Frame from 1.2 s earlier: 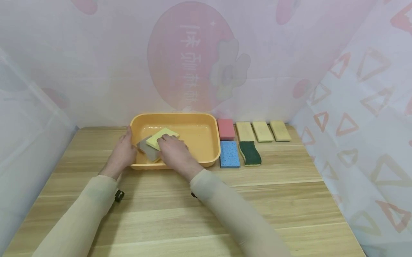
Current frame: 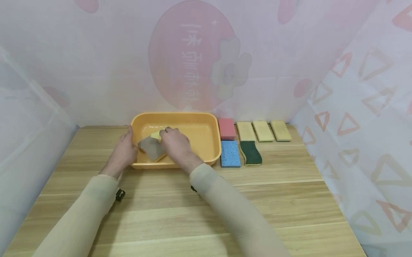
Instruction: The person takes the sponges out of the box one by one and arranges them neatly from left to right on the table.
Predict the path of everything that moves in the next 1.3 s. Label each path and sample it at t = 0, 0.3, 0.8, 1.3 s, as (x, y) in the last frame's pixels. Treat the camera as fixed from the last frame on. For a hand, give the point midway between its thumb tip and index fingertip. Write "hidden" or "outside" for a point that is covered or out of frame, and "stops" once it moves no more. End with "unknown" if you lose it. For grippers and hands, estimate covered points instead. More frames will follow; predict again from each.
pale yellow sponge: (157, 134) (163, 133) (176, 133) (188, 131)
right hand: (159, 139) (165, 135) (178, 133) (189, 130)

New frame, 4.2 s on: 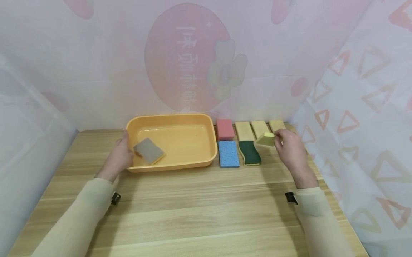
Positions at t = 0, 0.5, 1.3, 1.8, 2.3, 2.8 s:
pale yellow sponge: (266, 139) (268, 145) (268, 150) (267, 152) (266, 153) (264, 156)
right hand: (269, 136) (271, 141) (269, 156) (267, 160) (264, 159) (249, 151)

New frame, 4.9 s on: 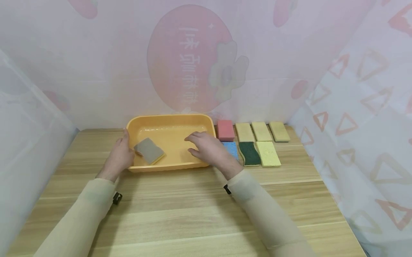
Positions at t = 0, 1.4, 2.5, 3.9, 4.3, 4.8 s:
gray and yellow scouring sponge: (149, 151) (147, 151) (160, 149) (169, 144) (178, 143) (189, 138)
right hand: (181, 146) (151, 156) (161, 157) (171, 141) (179, 138) (190, 133)

